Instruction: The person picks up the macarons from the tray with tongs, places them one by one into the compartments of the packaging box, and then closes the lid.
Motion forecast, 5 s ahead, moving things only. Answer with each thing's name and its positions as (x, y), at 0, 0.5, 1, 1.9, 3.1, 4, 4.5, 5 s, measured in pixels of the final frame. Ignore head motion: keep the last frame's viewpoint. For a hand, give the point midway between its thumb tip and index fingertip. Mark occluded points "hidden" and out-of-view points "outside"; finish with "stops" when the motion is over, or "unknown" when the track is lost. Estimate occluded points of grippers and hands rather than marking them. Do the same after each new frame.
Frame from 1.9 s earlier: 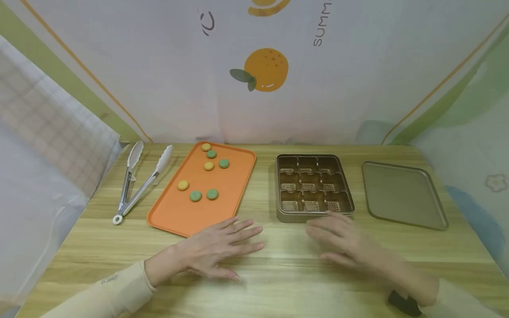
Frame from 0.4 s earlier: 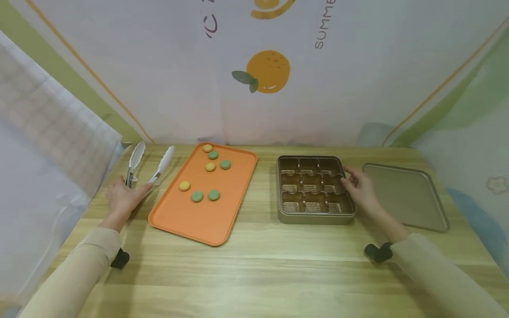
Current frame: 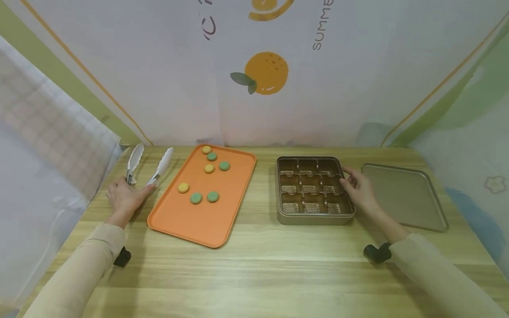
metal tongs with white tips: (143, 177) (143, 177) (133, 176) (154, 215) (154, 218) (154, 218) (179, 208) (230, 203)
green macaron: (196, 198) (196, 198) (196, 198) (196, 198) (196, 198) (195, 196) (223, 188) (272, 192)
left hand: (137, 185) (138, 185) (130, 183) (142, 223) (151, 221) (150, 221) (175, 212) (223, 209)

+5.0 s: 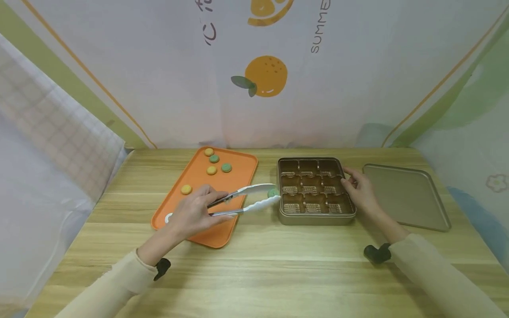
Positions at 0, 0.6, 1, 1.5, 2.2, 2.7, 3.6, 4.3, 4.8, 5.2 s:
metal tongs with white tips: (231, 204) (249, 202) (256, 199) (259, 197) (236, 190) (182, 210) (178, 213) (179, 213) (179, 213) (184, 209)
green macaron: (273, 193) (290, 198) (295, 199) (297, 200) (292, 208) stops
left hand: (224, 210) (244, 206) (251, 203) (257, 202) (231, 194) (178, 212) (174, 218) (174, 218) (173, 218) (179, 213)

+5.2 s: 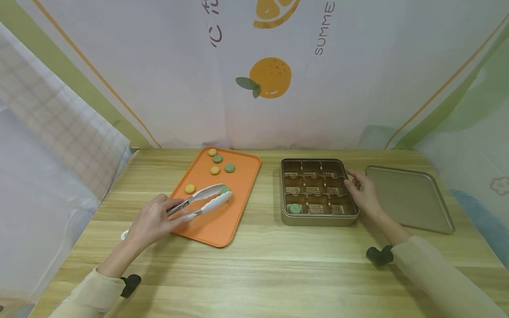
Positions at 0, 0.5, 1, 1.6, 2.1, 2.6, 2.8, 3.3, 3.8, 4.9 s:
metal tongs with white tips: (188, 208) (223, 197) (272, 200) (287, 199) (289, 200) (289, 200) (288, 199) (238, 183) (203, 181) (206, 180)
green macaron: (225, 190) (262, 183) (312, 193) (322, 197) (323, 200) (320, 204) (319, 206) (316, 211) stops
left hand: (183, 212) (220, 201) (267, 203) (281, 202) (283, 202) (282, 201) (282, 201) (234, 187) (198, 184) (201, 182)

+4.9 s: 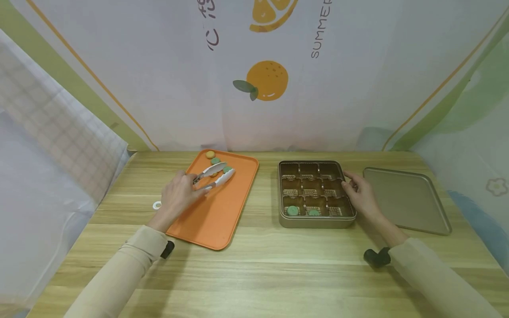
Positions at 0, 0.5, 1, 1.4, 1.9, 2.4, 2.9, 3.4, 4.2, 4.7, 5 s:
metal tongs with white tips: (204, 182) (204, 183) (208, 181) (233, 180) (274, 194) (301, 203) (307, 205) (309, 204) (301, 199) (230, 182) (198, 179)
green macaron: (227, 169) (227, 168) (233, 165) (263, 164) (310, 180) (336, 196) (341, 201) (342, 203) (336, 211) stops
left hand: (199, 185) (199, 189) (204, 185) (228, 187) (268, 197) (294, 205) (300, 207) (303, 207) (294, 202) (225, 188) (195, 182)

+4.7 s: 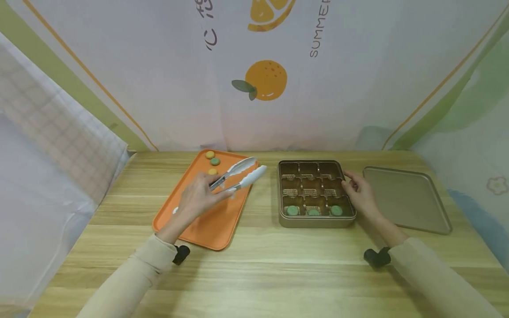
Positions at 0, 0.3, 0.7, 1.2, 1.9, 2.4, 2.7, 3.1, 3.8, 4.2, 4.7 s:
metal tongs with white tips: (230, 182) (197, 179) (189, 173) (192, 172) (195, 171) (195, 172) (195, 171) (209, 175) (249, 185) (260, 190) (264, 189)
green macaron: (216, 162) (216, 162) (216, 162) (216, 162) (216, 162) (215, 160) (216, 157) (236, 157) (280, 172) (291, 181) (294, 185)
left hand: (225, 188) (195, 183) (185, 181) (189, 180) (191, 177) (190, 178) (191, 175) (208, 177) (243, 189) (254, 193) (260, 193)

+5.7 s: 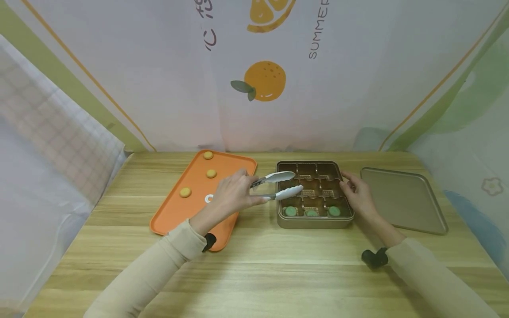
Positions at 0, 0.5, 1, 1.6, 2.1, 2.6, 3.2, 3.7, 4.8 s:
metal tongs with white tips: (262, 189) (238, 195) (191, 206) (154, 214) (153, 214) (154, 214) (154, 214) (159, 210) (263, 189)
yellow macaron: (185, 192) (185, 192) (185, 192) (185, 192) (185, 192) (185, 191) (185, 190) (191, 184) (298, 176)
left hand: (258, 194) (235, 199) (186, 207) (151, 216) (148, 219) (149, 218) (149, 218) (155, 213) (258, 192)

